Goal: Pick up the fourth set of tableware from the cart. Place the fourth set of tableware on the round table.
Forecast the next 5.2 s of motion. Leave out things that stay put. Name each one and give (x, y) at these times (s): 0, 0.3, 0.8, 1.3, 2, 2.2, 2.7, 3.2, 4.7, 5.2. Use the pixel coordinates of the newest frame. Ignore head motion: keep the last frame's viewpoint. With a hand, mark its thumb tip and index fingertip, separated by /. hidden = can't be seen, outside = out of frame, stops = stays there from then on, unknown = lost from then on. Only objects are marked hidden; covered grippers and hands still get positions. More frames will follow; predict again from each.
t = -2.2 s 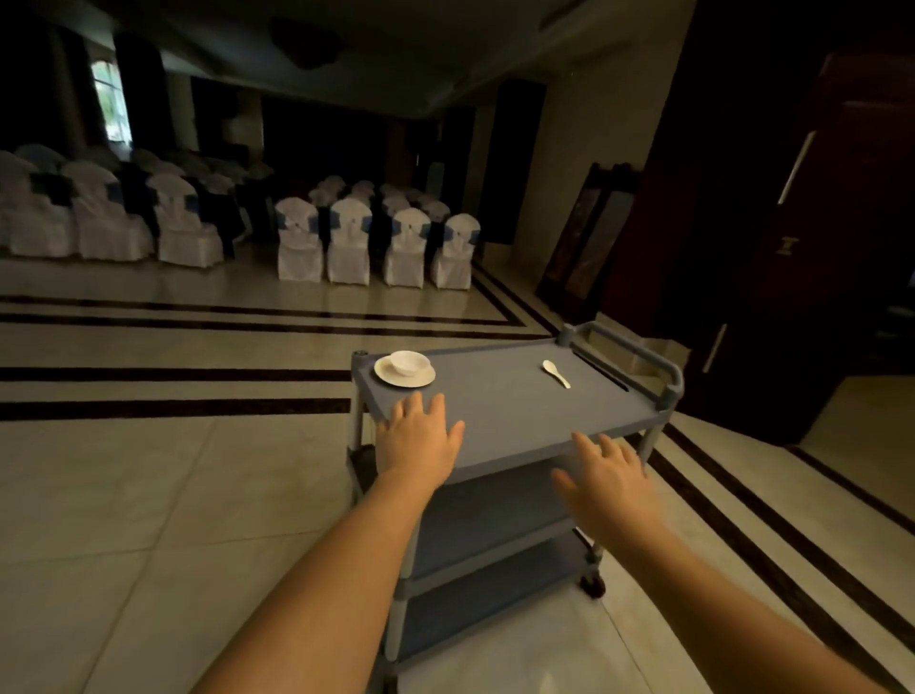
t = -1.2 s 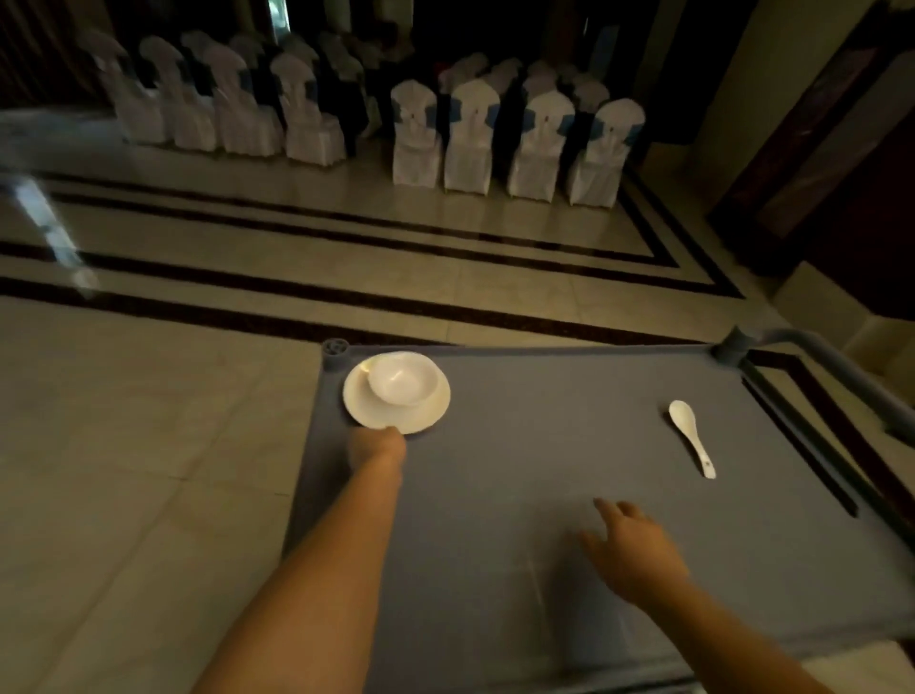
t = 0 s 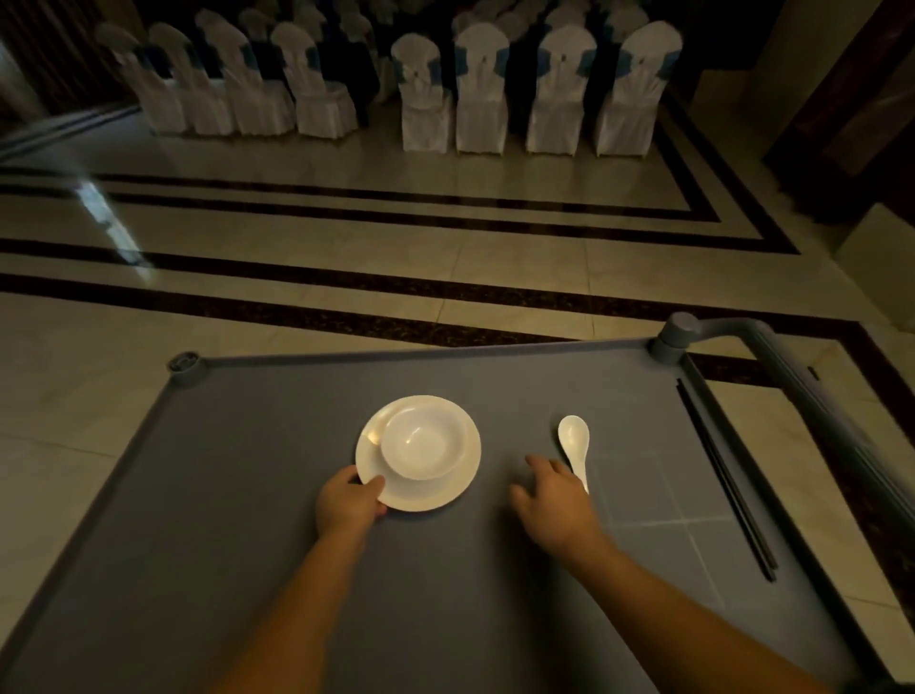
white plate with small bowl: (419, 451) (472, 478) (477, 482) (477, 484) (479, 484) (479, 483) (479, 485) (482, 483) hidden hidden
white ceramic soup spoon: (576, 448) (576, 448) (573, 447) (614, 433) (715, 450) (691, 462) (593, 427) (552, 427) hidden hidden
pair of black chopsticks: (726, 477) (726, 477) (726, 477) (726, 477) (723, 483) (723, 493) (593, 459) (554, 459) hidden hidden
left hand: (381, 482)/(379, 477) (423, 500)/(425, 491) (431, 507)/(426, 492) (430, 505)/(423, 493) (431, 506)/(424, 495) (431, 506)/(422, 495) (435, 460)/(420, 477) (461, 478)/(412, 471) unknown
right hand: (515, 484)/(528, 452) (518, 492)/(520, 472) (564, 471)/(586, 464) (619, 460)/(627, 464) (713, 484)/(737, 486) (693, 497)/(719, 496) (580, 457)/(575, 457) (510, 459)/(526, 473) unknown

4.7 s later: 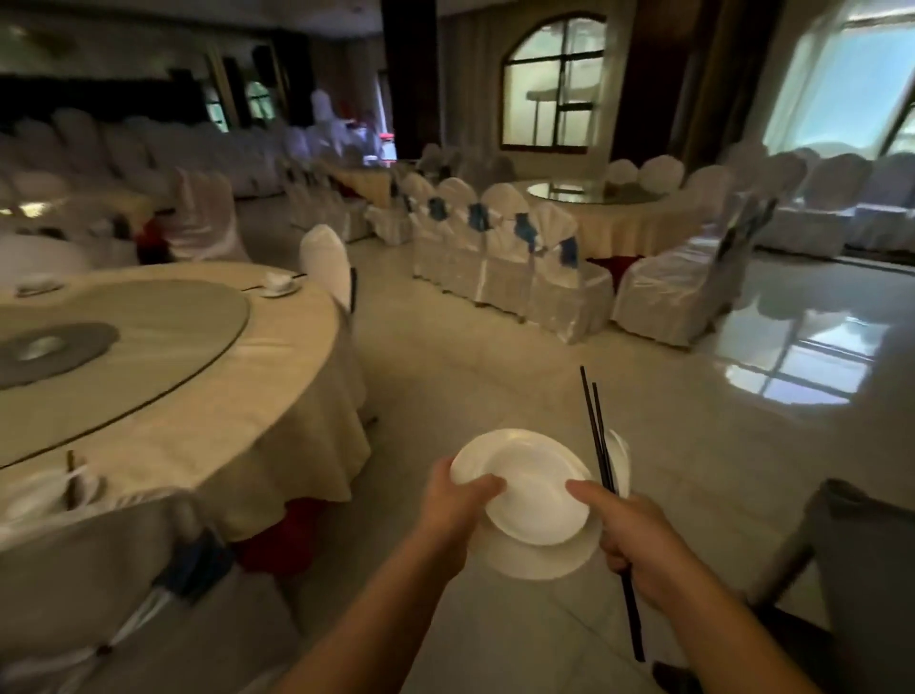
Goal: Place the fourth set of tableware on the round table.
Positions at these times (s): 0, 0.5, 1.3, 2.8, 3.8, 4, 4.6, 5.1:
white plate with small bowl: (526, 501) outside outside outside outside outside outside outside
white ceramic soup spoon: (619, 465) (169, 496) outside outside outside outside outside outside
pair of black chopsticks: (612, 508) (175, 548) outside outside outside outside outside outside
left hand: (503, 477)/(472, 454) (4, 590)/outside outside outside outside outside outside outside
right hand: (572, 487)/(577, 507) (115, 552)/(145, 561) outside outside outside outside outside outside

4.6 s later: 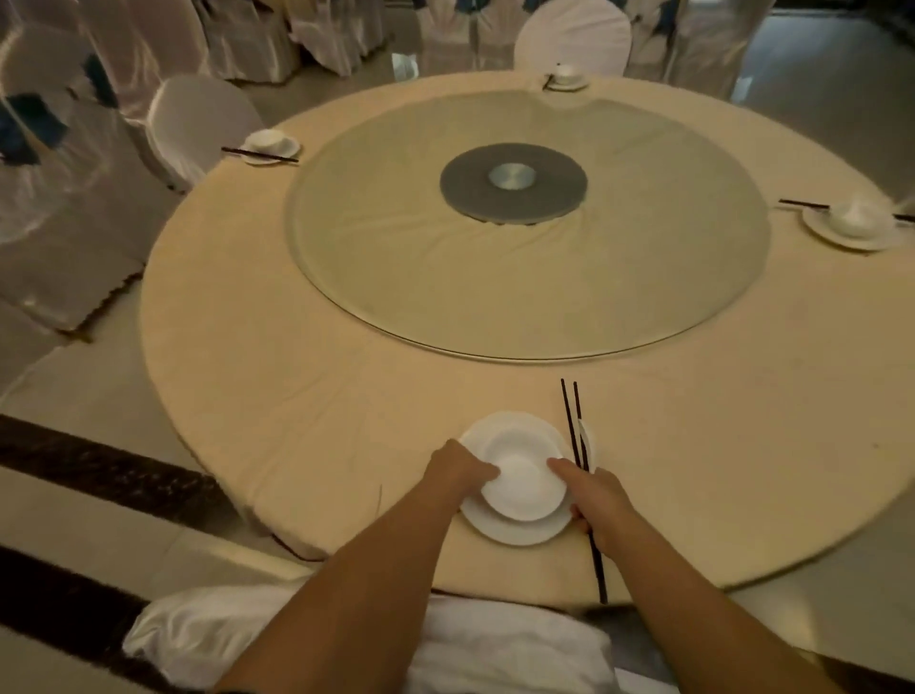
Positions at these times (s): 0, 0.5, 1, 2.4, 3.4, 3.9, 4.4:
white plate with small bowl: (516, 477) (550, 483) (559, 493) (559, 493) (559, 493) (559, 493) (557, 481)
white ceramic soup spoon: (588, 445) (623, 450) (590, 459) (547, 480) (524, 484) stops
pair of black chopsticks: (586, 486) (614, 488) (574, 487) (513, 488) (595, 495) (607, 507) (575, 499)
left hand: (500, 469)/(469, 457) (523, 474)/(493, 472) (568, 425)/(574, 433) (514, 437)/(505, 441) (604, 444)/(595, 450) (465, 436)/(457, 425) (477, 475)/(478, 453)
right hand: (551, 462)/(555, 475) (583, 459)/(592, 473) (563, 488)/(544, 497) (560, 473)/(570, 468) (615, 558)/(593, 575) (610, 550)/(590, 565) (576, 562)/(576, 571)

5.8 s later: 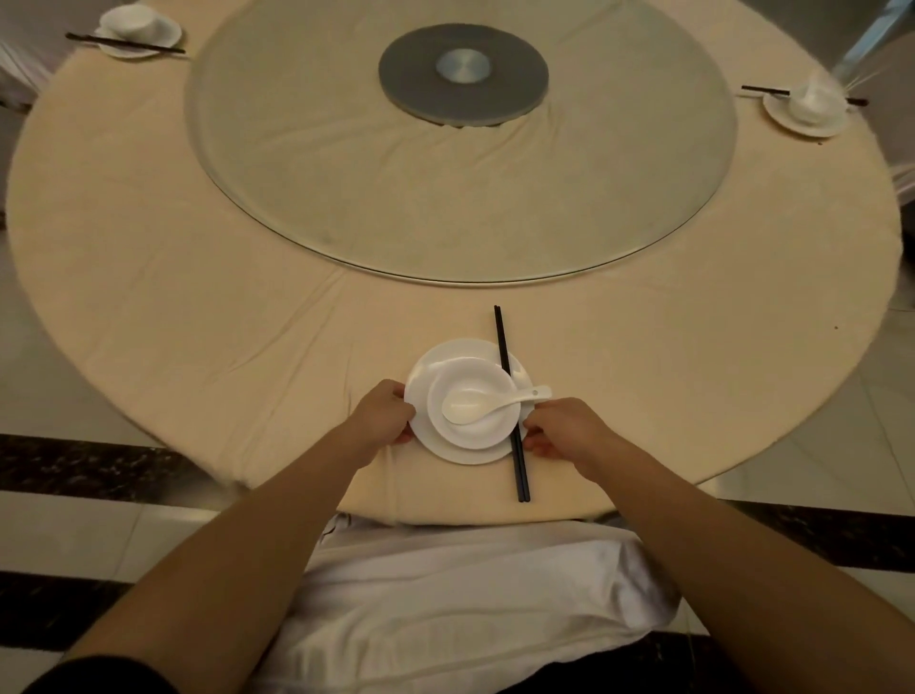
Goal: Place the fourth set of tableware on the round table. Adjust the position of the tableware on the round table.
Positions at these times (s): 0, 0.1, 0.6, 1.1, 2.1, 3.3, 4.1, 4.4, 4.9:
white plate with small bowl: (467, 401) (465, 400) (459, 403) (461, 401) (452, 389) stops
left hand: (408, 413)/(419, 401) (406, 412)/(415, 398) (401, 413)/(407, 396) (402, 404)/(410, 390) (216, 451)/(228, 452) outside outside outside outside
right hand: (530, 427)/(523, 430) (527, 429)/(522, 430) (529, 406)/(543, 388) (530, 439)/(524, 436) (423, 446)/(425, 462) outside outside outside outside

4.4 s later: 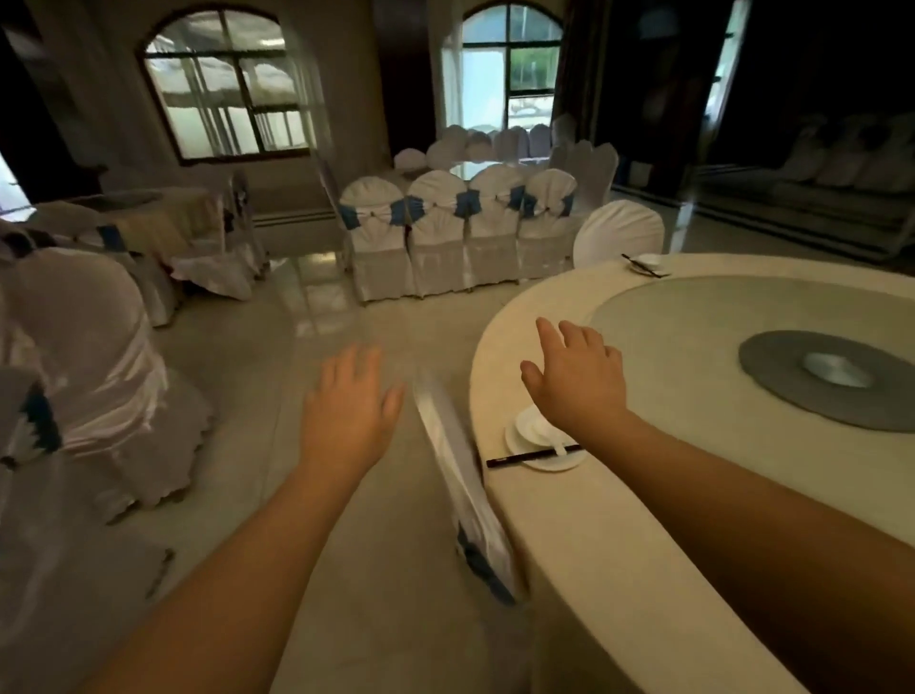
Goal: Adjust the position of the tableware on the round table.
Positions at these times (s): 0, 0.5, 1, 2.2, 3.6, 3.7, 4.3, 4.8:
place setting of plate, bowl, spoon and chopsticks: (545, 436) (545, 436) (545, 436) (547, 449) (553, 462) (553, 463) (565, 473) (565, 473)
left hand: (398, 384)/(372, 350) (420, 308)/(414, 286) (488, 325)/(498, 307) (526, 406)/(533, 415) (531, 411)/(531, 415) (532, 407)/(532, 414) (518, 286)/(529, 281) (453, 187)/(463, 171)
right hand: (529, 360)/(545, 320) (514, 312)/(538, 288) (552, 350)/(589, 343) (529, 464)/(533, 459) (509, 451)/(517, 458) (518, 450)/(523, 464) (548, 325)/(543, 342) (488, 206)/(507, 198)

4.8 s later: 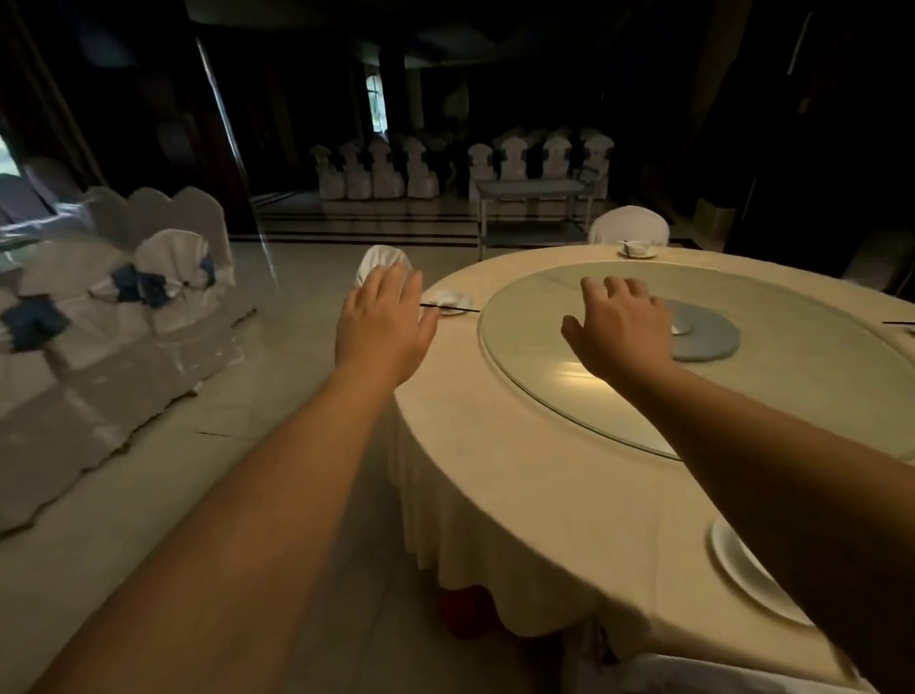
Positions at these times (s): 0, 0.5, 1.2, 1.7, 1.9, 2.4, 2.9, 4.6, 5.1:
left hand: (431, 308)/(409, 269) (330, 268)/(313, 234) (302, 224)/(292, 207) (302, 202)/(299, 188) (322, 198)/(321, 184) (353, 189)/(355, 178) (396, 188)/(404, 183) unknown
right hand: (565, 316)/(588, 290) (433, 270)/(453, 238) (364, 235)/(378, 217) (341, 209)/(353, 195) (351, 201)/(364, 190) (376, 193)/(388, 185) (412, 198)/(427, 194) unknown

